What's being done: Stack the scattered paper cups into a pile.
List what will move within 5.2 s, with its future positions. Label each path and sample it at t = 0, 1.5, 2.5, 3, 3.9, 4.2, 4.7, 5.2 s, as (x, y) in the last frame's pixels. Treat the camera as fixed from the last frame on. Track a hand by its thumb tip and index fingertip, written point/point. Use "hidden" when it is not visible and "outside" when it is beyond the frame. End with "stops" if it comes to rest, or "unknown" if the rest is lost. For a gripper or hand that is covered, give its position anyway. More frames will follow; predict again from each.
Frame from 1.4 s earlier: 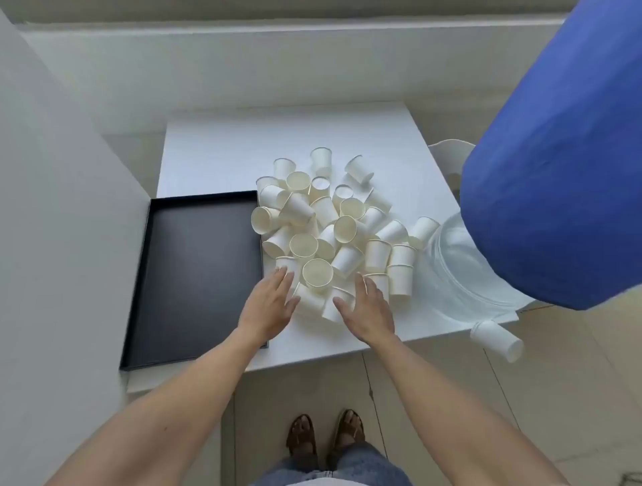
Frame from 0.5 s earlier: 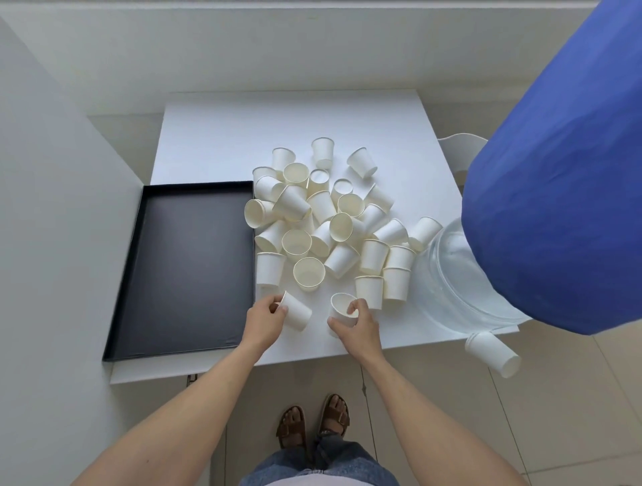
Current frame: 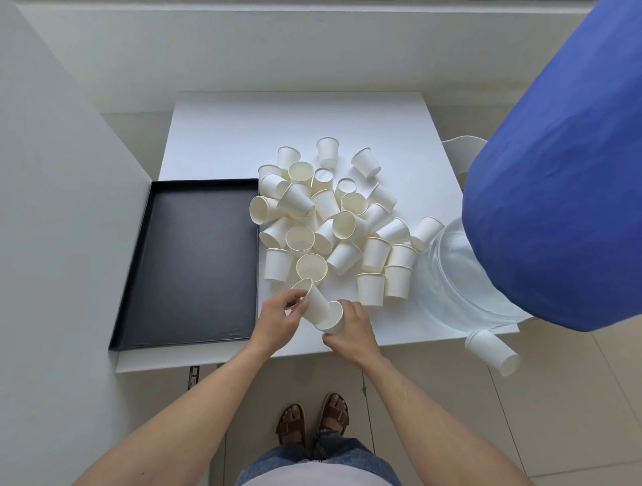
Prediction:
white paper cup: (331, 318) (343, 307) (340, 302) (335, 299) (335, 287) (339, 284) (341, 281) (326, 278)
white paper cup: (277, 265) (277, 265) (277, 265) (289, 270) (332, 280) hidden hidden hidden
white paper cup: (299, 238) (299, 238) (299, 238) (299, 238) (299, 238) (299, 238) (297, 244) (316, 259)
left hand: (306, 302)/(312, 294) (308, 274)/(309, 276) (301, 269)/(286, 247) (299, 273)/(274, 268) (344, 290)/(331, 283) (320, 264)/(311, 256) (297, 255)/(294, 263) (306, 257)/(307, 266)
right hand: (327, 336)/(333, 309) (334, 323)/(346, 298) (330, 318)/(345, 295) (326, 316)/(339, 293) (323, 306)/(336, 285) (327, 300)/(341, 279) (328, 297)/(344, 277) (316, 295)/(328, 274)

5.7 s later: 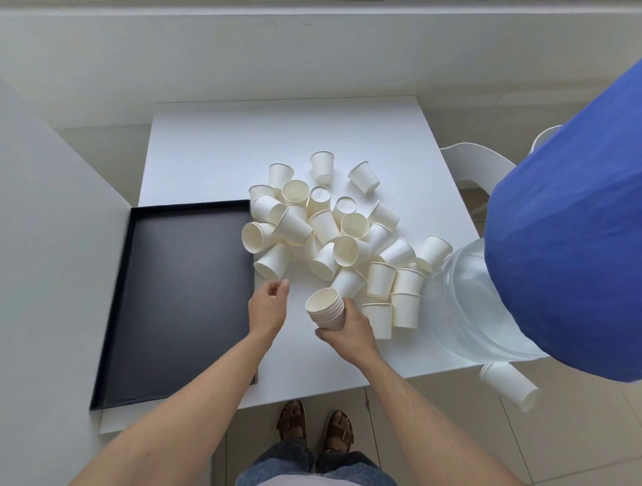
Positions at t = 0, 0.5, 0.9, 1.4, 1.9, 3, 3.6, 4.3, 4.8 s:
white paper cup: (328, 314) (334, 313) (332, 317) (316, 311) (324, 306) (346, 294) (341, 299) (336, 306) (349, 314)
white paper cup: (273, 261) (276, 264) (287, 287) (307, 300) hidden hidden hidden hidden hidden
white paper cup: (293, 226) (293, 226) (293, 226) (293, 226) (293, 226) (296, 242) (302, 254) hidden hidden
white paper cup: (258, 236) (258, 236) (258, 236) (258, 236) (260, 242) (267, 247) (279, 253) (294, 261) (292, 264)
left hand: (286, 281)/(286, 285) (274, 270)/(269, 281) (275, 285)/(276, 296) (313, 303)/(309, 317) (277, 252)/(258, 237) (301, 252)/(303, 249) (294, 254)/(293, 244) (299, 272)/(303, 281) (289, 267)/(288, 272)
right hand: (317, 332)/(332, 309) (323, 330)/(339, 309) (324, 336)/(337, 311) (304, 330)/(315, 303) (314, 325)/(328, 300) (337, 311)/(348, 283) (331, 316)/(344, 291) (326, 326)/(340, 301) (341, 333)/(354, 309)

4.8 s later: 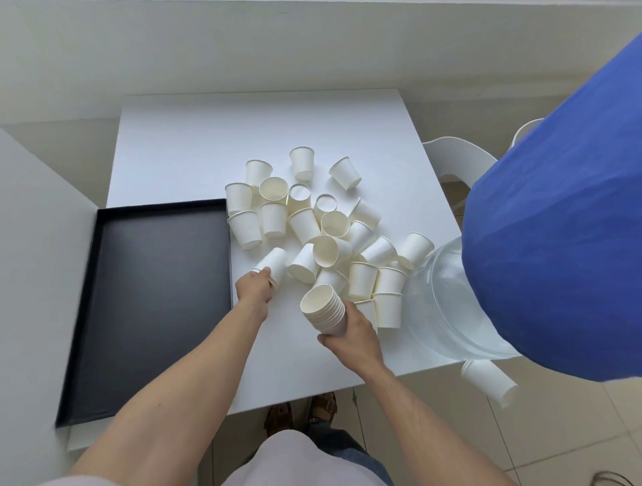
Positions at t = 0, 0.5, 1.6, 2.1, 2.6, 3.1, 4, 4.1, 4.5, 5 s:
white paper cup: (329, 317) (319, 308) (352, 309) (338, 305) (331, 312) (345, 319) (353, 326) (349, 325) (345, 318) (359, 333)
white paper cup: (271, 266) (285, 272) hidden hidden hidden hidden hidden hidden hidden hidden
white paper cup: (305, 263) (305, 263) (308, 262) (285, 263) (320, 289) hidden hidden hidden hidden hidden
white paper cup: (330, 282) (330, 282) (330, 282) (330, 282) (330, 282) (330, 282) (298, 277) (301, 271) (331, 289) hidden
white paper cup: (331, 252) (331, 252) (331, 252) (331, 252) (331, 252) (331, 252) (331, 252) (331, 252) (331, 252) (331, 284)
left hand: (267, 269)/(267, 274) (273, 265)/(282, 266) (304, 263)/(300, 259) (268, 255)/(276, 248) (316, 286)/(326, 289) (316, 277)/(312, 258) (279, 275)/(282, 277) (282, 271)/(285, 273) (317, 297)/(324, 294) (323, 288)/(320, 298)
right hand: (321, 336)/(334, 312) (312, 327)/(324, 302) (338, 326)/(356, 303) (328, 323)/(343, 298) (320, 328)/(335, 304) (333, 336)/(351, 309) (341, 341)/(357, 319) (339, 341)/(354, 318) (333, 334)/(349, 310) (344, 348)/(363, 321)

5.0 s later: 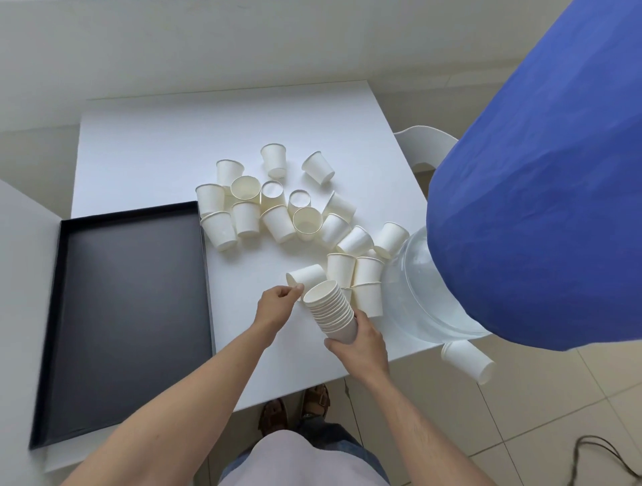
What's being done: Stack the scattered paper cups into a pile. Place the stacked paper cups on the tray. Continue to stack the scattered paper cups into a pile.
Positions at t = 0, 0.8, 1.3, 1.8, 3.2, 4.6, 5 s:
white paper cup: (339, 325) (332, 316) (324, 308) (284, 292) (34, 280) (21, 281) (21, 281)
left hand: (301, 283)/(299, 293) (288, 277)/(292, 280) (316, 294)/(309, 271) (239, 276)/(227, 266) (82, 298)/(64, 291) (243, 297)/(234, 288) (325, 314)/(314, 285)
right hand: (324, 340)/(342, 313) (318, 331)/(333, 305) (307, 326)/(319, 298) (269, 312)/(284, 275) (45, 292)/(17, 260) (297, 291)/(311, 263) (336, 307)/(356, 279)

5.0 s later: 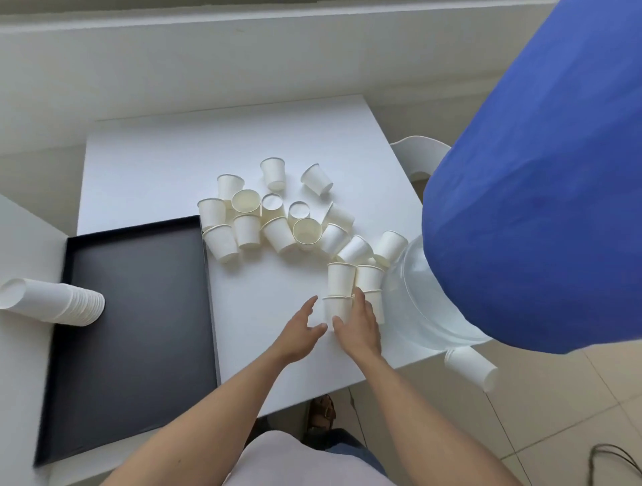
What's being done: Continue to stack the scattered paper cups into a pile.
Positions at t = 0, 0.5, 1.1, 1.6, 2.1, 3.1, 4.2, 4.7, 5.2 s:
white paper cup: (337, 311) (325, 322) (308, 325) (297, 325) (295, 328) (301, 325) (287, 322) (284, 315) (272, 318)
white paper cup: (373, 306) (373, 306) (365, 303) (354, 313) (346, 310) (305, 316) hidden hidden hidden
white paper cup: (369, 279) (369, 279) (369, 279) (369, 279) (369, 279) (369, 279) (297, 293) (287, 303) hidden
white paper cup: (341, 279) (341, 279) (341, 279) (341, 279) (341, 279) (341, 279) (341, 279) (341, 279) (310, 279)
left hand: (326, 323)/(315, 294) (339, 335)/(306, 301) (319, 342)/(298, 307) (306, 342)/(287, 305) (302, 347)/(287, 307) (306, 346)/(296, 294) (294, 340)/(280, 300) (290, 334)/(276, 292) (277, 337)/(260, 296)
right hand: (337, 317)/(356, 287) (342, 329)/(338, 306) (357, 321)/(369, 289) (350, 324)/(370, 297) (332, 319)/(356, 300) (322, 305)/(340, 291) (311, 303)/(311, 310) (297, 299)/(300, 287) (307, 280)/(318, 269)

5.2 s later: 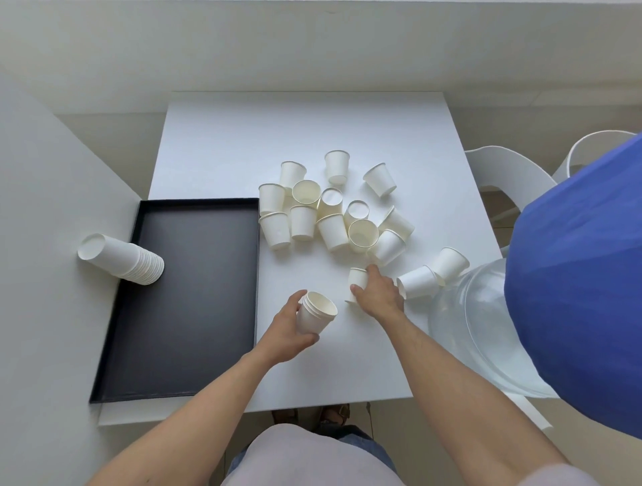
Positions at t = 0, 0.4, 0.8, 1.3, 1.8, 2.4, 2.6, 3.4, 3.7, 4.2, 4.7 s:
white paper cup: (314, 316) (322, 316) (338, 314) (342, 317) (336, 314) (342, 305) stops
white paper cup: (358, 284) (359, 289) (372, 321) hidden hidden hidden hidden hidden hidden hidden hidden
white paper cup: (417, 283) (417, 283) (417, 283) (425, 285) (396, 288) (357, 295) (358, 293) hidden hidden hidden hidden
white paper cup: (448, 265) (448, 265) (448, 265) (448, 265) (448, 265) (448, 265) (448, 265) (426, 279) (419, 284) (387, 268) (351, 283)
left hand: (317, 336)/(306, 291) (323, 337)/(315, 291) (339, 335)/(338, 295) (341, 339)/(341, 296) (335, 336)/(334, 293) (341, 327)/(342, 289) (343, 325)/(343, 287) (341, 320)/(340, 282) (341, 317)/(338, 280) (342, 326)/(339, 288) (345, 321)/(343, 284)
right hand: (355, 284)/(367, 274) (362, 285)/(360, 297) (357, 314)/(355, 326) (409, 280)/(436, 273) (406, 290)/(401, 298) (360, 303)/(354, 308) (365, 293)/(365, 283) (428, 264)/(456, 250) (427, 275)/(432, 269) (405, 265)/(403, 268) (362, 285)/(354, 288)

